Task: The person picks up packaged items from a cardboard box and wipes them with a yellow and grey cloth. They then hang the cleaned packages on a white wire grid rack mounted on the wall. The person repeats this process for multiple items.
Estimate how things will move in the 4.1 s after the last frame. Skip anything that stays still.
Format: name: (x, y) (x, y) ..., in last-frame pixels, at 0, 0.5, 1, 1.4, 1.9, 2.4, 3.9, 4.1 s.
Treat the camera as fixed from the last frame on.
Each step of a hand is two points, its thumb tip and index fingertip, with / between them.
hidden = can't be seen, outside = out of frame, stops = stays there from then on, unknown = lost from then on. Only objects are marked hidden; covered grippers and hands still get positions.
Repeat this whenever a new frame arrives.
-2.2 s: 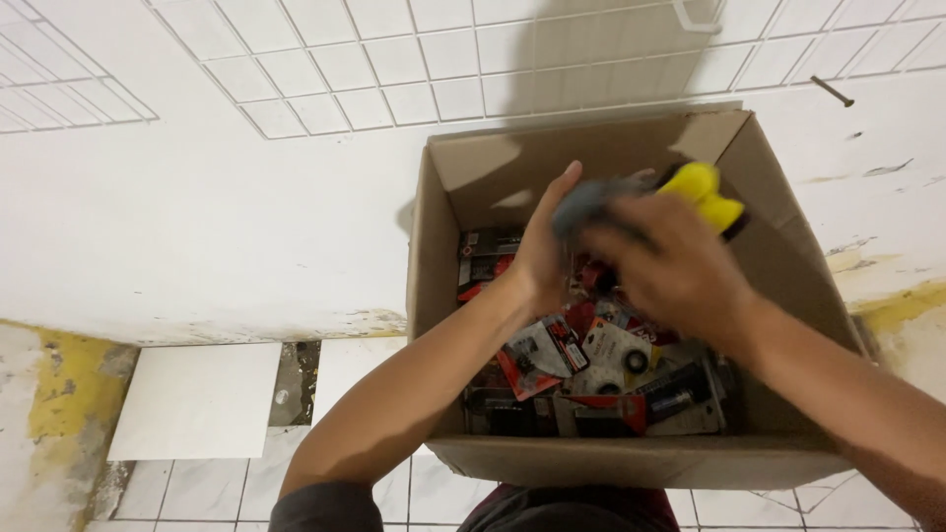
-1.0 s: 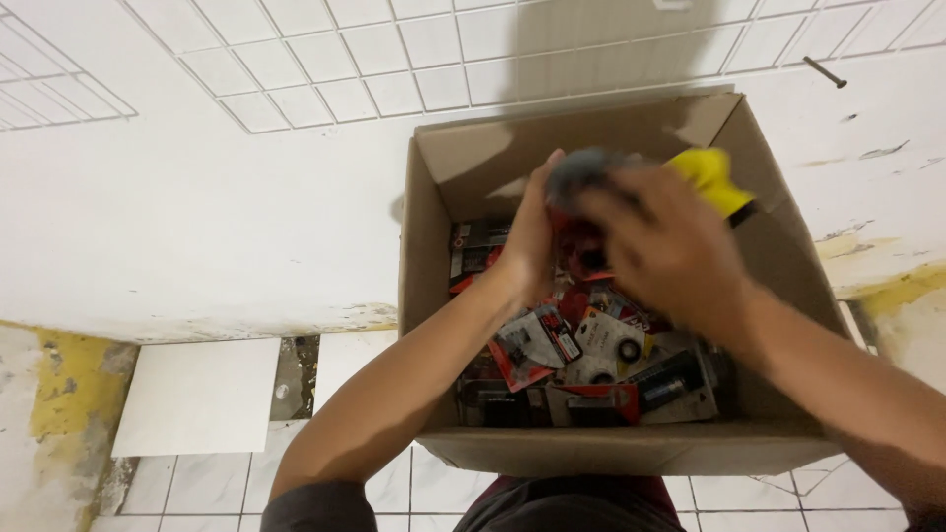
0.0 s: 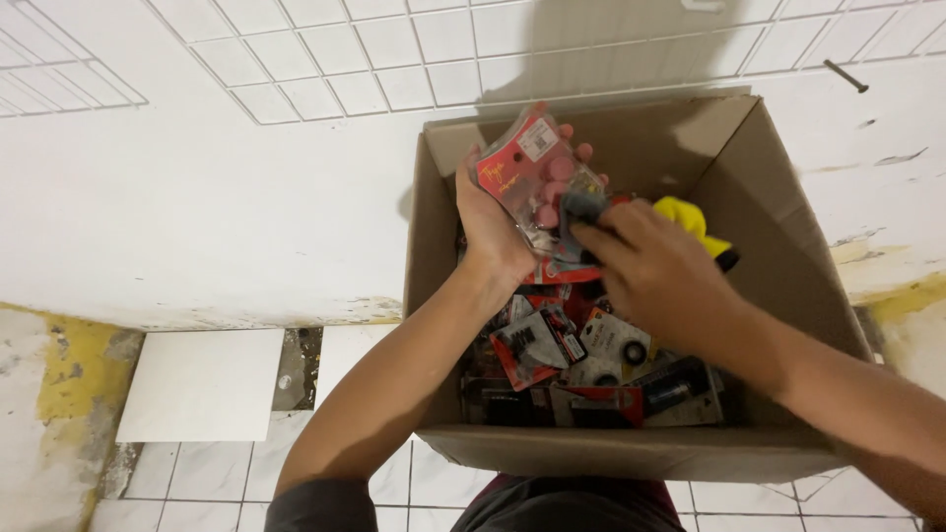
yellow and grey cloth: (639, 226) (621, 243) (630, 218) (616, 200) (628, 203) (659, 180) (651, 166) (637, 184)
red blister pack of pink rollers: (535, 180) (536, 175) (562, 192) (566, 200) (564, 194) (563, 205) (588, 230) (588, 236)
left hand: (473, 143)/(562, 120) (462, 139)/(557, 119) (491, 136)/(574, 128) (524, 124)/(599, 134) (521, 139)/(597, 156) (508, 137)/(597, 148) (555, 148)/(597, 175) (560, 155)/(600, 176)
right hand: (606, 265)/(575, 228) (581, 290)/(551, 264) (569, 266)/(554, 269) (567, 263)/(553, 263) (581, 280)/(560, 274) (650, 185)/(630, 187) (615, 175)/(620, 175) (613, 201)/(583, 190)

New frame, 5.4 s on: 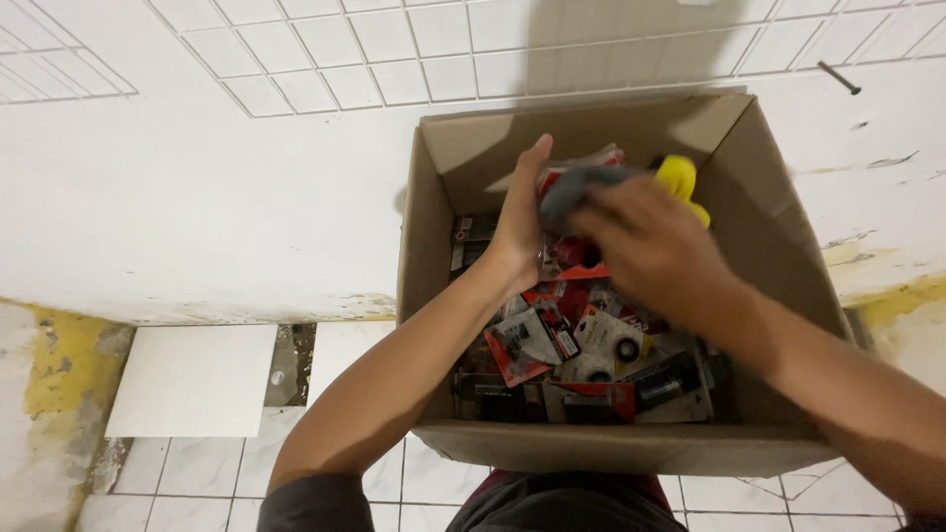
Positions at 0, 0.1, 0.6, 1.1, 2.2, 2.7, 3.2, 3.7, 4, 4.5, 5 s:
yellow and grey cloth: (628, 192) (643, 156) (623, 174) (653, 181) (623, 173) (655, 163) (620, 214) (627, 171) (607, 196) (628, 153) (616, 175)
red blister pack of pink rollers: (579, 214) (579, 214) (576, 207) (540, 171) (567, 205) (586, 225) (594, 211) (588, 217) (592, 220) (579, 199) (556, 183)
left hand: (543, 140)/(622, 155) (525, 130)/(599, 172) (570, 153)/(588, 167) (499, 122)/(569, 130) (525, 148)/(586, 185) (550, 156)/(607, 178) (559, 133)/(591, 198) (558, 154)/(635, 162) (552, 157)/(600, 173) (597, 174)/(604, 181) (532, 124)/(589, 141)
right hand: (599, 222)/(573, 211) (635, 190)/(610, 168) (633, 183)/(611, 161) (639, 205)/(599, 186) (602, 223)/(576, 216) (633, 202)/(606, 187) (589, 246)/(567, 227) (612, 206)/(604, 176) (586, 229)/(575, 196) (631, 169)/(616, 143) (621, 192)/(610, 161)

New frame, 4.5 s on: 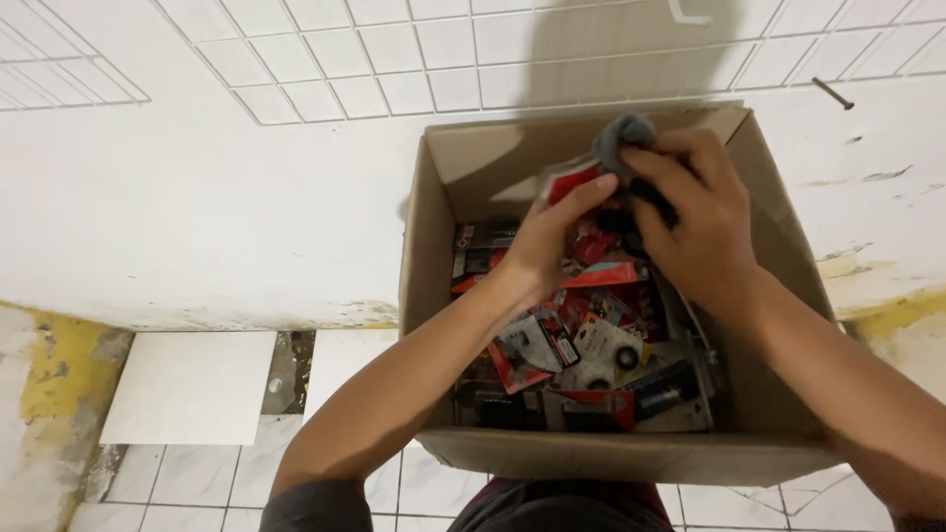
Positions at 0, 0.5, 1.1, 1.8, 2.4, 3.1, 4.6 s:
yellow and grey cloth: (636, 166) (623, 186) (599, 246) (606, 239) (674, 214) (623, 173) (608, 244)
red blister pack of pink rollers: (587, 210) (564, 193) (550, 192) (570, 202) (634, 200) (590, 186) (582, 196)
left hand: (605, 185)/(612, 192) (541, 136)/(597, 153) (505, 134)/(569, 135) (531, 151)/(583, 179) (608, 182)/(615, 178) (532, 144)/(609, 148) (530, 121)/(590, 167)
right hand: (638, 181)/(623, 156) (627, 203)/(617, 173) (595, 268)/(577, 244) (593, 262)/(564, 255) (648, 187)/(642, 149) (627, 201)/(582, 167) (591, 289)/(561, 261)

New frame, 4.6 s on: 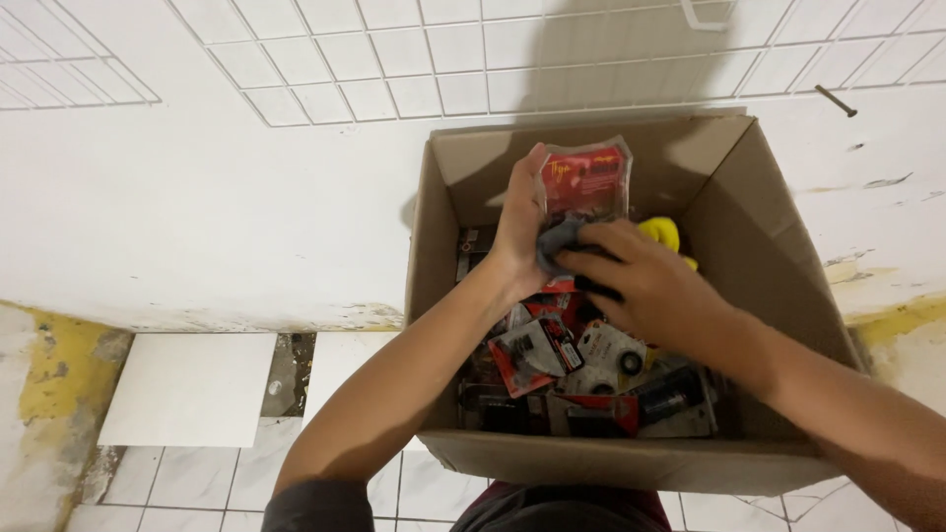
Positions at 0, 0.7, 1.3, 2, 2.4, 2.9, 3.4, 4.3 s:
yellow and grey cloth: (609, 244) (631, 225) (609, 238) (636, 227) (648, 210) (630, 233) (648, 171) (625, 205)
red blister pack of pink rollers: (584, 195) (609, 207) (588, 204) (580, 206) (578, 202) (568, 202) (593, 215) (592, 211)
left hand: (533, 121)/(592, 166) (555, 149)/(620, 191) (550, 158)/(597, 179) (534, 144)/(591, 170) (527, 133)/(600, 166) (510, 139)/(578, 162) (560, 142)/(609, 173) (562, 160)/(607, 199)
right hand: (592, 288)/(562, 260) (607, 259)/(584, 236) (591, 280)/(566, 260) (620, 265)/(581, 240) (646, 253)/(599, 217) (623, 261)/(585, 247) (644, 200)/(635, 176) (600, 233)/(583, 232)

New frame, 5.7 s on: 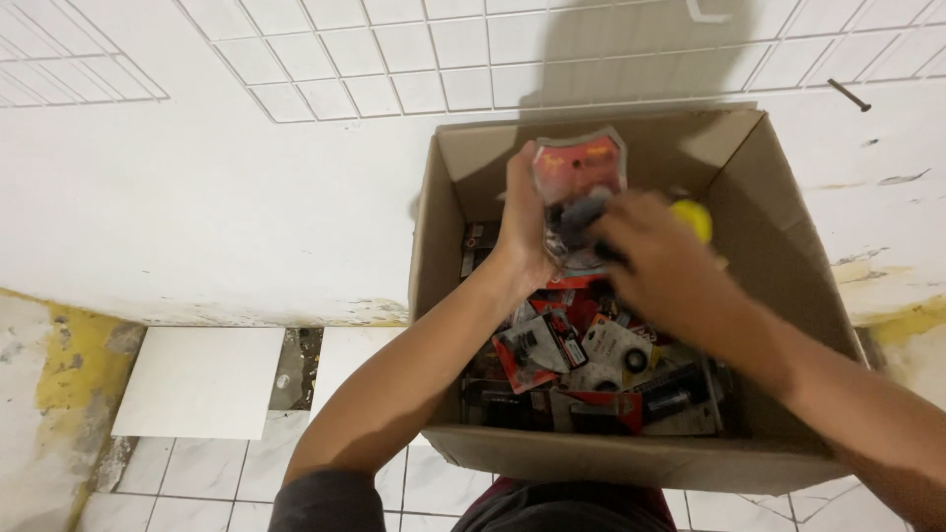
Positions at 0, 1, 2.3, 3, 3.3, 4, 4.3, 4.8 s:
yellow and grey cloth: (624, 225) (621, 207) (643, 196) (654, 191) (647, 200) (672, 180) (703, 115) (674, 117)
red blister pack of pink rollers: (579, 195) (604, 176) (598, 199) (586, 191) (580, 186) (593, 172) (598, 182) (606, 201)
left hand: (536, 140)/(592, 159) (557, 160)/(627, 145) (577, 163)/(592, 166) (554, 146)/(568, 165) (542, 139)/(558, 165) (553, 126)/(570, 148) (568, 133)/(588, 145) (583, 143)/(594, 142)
right hand: (610, 270)/(595, 236) (583, 255)/(633, 184) (616, 258)/(585, 231) (642, 236)/(625, 219) (633, 246)/(599, 241) (650, 248)/(605, 233) (669, 191)/(638, 161) (646, 216)/(613, 181)

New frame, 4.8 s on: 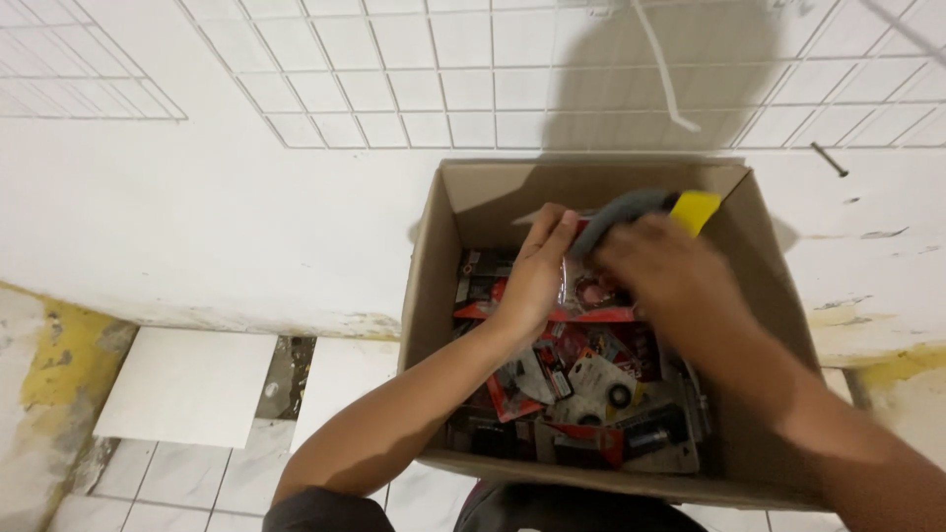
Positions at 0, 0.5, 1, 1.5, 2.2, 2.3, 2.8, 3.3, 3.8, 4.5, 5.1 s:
yellow and grey cloth: (650, 216) (627, 242) (654, 212) (649, 236) (677, 259) (631, 285) (657, 363) (705, 465) (705, 465) hidden hidden
red blister pack of pink rollers: (594, 266) (583, 248) (591, 275) (591, 277) (577, 237) (576, 226) (586, 224) (684, 253) outside outside outside
left hand: (574, 214)/(585, 208) (566, 213)/(572, 210) (560, 205)/(542, 203) (567, 224)/(589, 237) (525, 200)/(550, 209) (517, 195)/(539, 210) (531, 191)/(557, 195) (655, 268)/(668, 227) outside outside outside
right hand: (632, 278)/(602, 248) (595, 302)/(567, 300) (626, 259)/(606, 243) (616, 274)/(573, 250) (643, 300)/(615, 274) (608, 316)/(574, 299) (617, 303)/(614, 293) (778, 238)/(728, 267) outside unknown

